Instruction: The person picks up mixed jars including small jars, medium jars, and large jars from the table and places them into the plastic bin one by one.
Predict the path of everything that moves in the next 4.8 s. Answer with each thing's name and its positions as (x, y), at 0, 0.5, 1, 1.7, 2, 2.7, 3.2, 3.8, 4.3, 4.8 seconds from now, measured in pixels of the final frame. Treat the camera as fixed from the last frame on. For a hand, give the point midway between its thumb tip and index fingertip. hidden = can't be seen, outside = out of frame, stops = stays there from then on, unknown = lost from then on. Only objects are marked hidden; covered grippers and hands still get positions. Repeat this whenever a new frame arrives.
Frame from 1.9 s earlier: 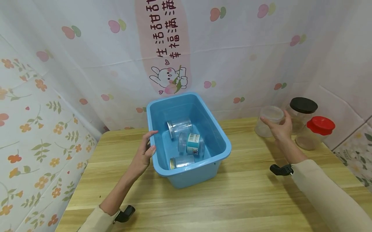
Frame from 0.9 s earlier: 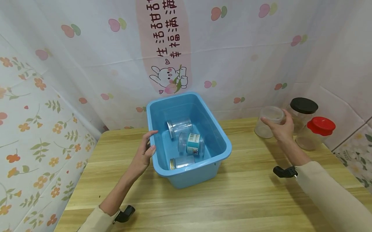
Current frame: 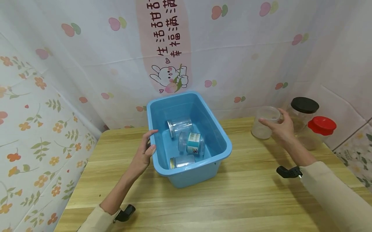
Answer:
large translucent plastic jar: (265, 122) (263, 123) (261, 122) (262, 123) (261, 122) (259, 118) (258, 116) (254, 112) (252, 111) (249, 110)
right hand: (272, 113) (270, 114) (270, 112) (269, 114) (269, 112) (267, 109) (266, 106) (262, 102) (259, 101) (256, 100)

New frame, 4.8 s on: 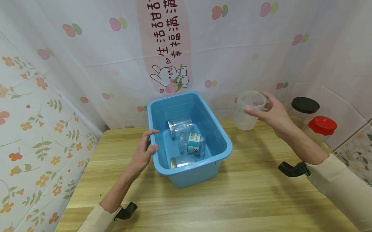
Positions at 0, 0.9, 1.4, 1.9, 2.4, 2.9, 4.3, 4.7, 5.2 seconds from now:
large translucent plastic jar: (249, 110) (245, 106) (243, 104) (241, 102) (234, 100) (227, 99) (199, 114) stops
right hand: (256, 100) (252, 95) (250, 93) (248, 91) (241, 88) (230, 89) (188, 121) (185, 124) (184, 125)

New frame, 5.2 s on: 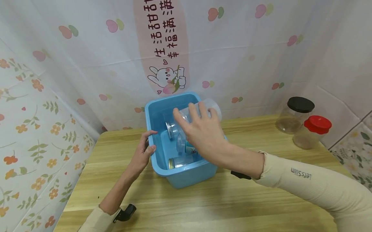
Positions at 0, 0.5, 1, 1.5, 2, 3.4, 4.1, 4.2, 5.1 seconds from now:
large translucent plastic jar: (198, 117) (181, 142) stops
right hand: (182, 126) (184, 130) (198, 127) (210, 125) (216, 120) (240, 117) (245, 119) (247, 119) (256, 120)

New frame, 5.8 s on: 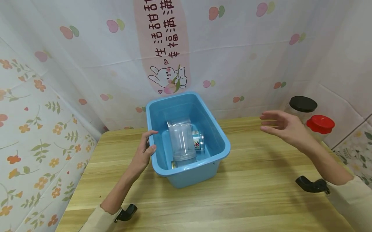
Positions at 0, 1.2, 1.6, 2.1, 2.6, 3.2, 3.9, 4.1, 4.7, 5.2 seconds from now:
clear jar with red lid: (315, 131) (315, 131) (315, 131) (315, 131) (315, 131) (315, 131) (313, 132) (313, 132) (311, 132) (307, 132)
right hand: (265, 122) (293, 116) (302, 115) (317, 113) (323, 117) (326, 120) (324, 120) (325, 122) (321, 122) (319, 122)

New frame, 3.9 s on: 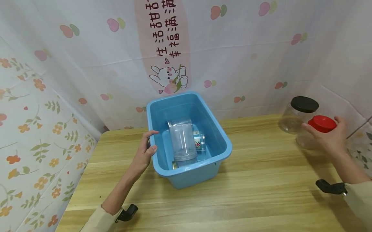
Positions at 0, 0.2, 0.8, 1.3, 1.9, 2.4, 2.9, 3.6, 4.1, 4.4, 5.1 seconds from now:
clear jar with red lid: (315, 133) (316, 132) (313, 132) (309, 133) (305, 133) (298, 133) (292, 132) (286, 130) (281, 129) (277, 128) (270, 126)
right hand: (326, 121) (326, 122) (323, 122) (321, 122) (310, 122) (303, 122) (297, 122) (293, 119) (287, 117) (284, 117) (276, 114)

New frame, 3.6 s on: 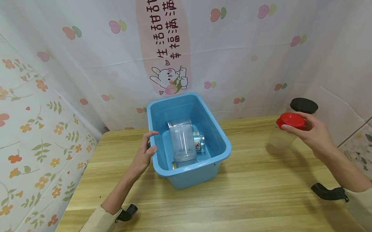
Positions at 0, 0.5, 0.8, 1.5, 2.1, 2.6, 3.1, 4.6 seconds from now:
clear jar with red lid: (285, 131) (280, 129) (276, 129) (270, 127) (264, 124) (259, 121) (255, 118) (239, 108)
right hand: (293, 121) (287, 119) (283, 118) (275, 115) (270, 112) (264, 110) (260, 108) (242, 97)

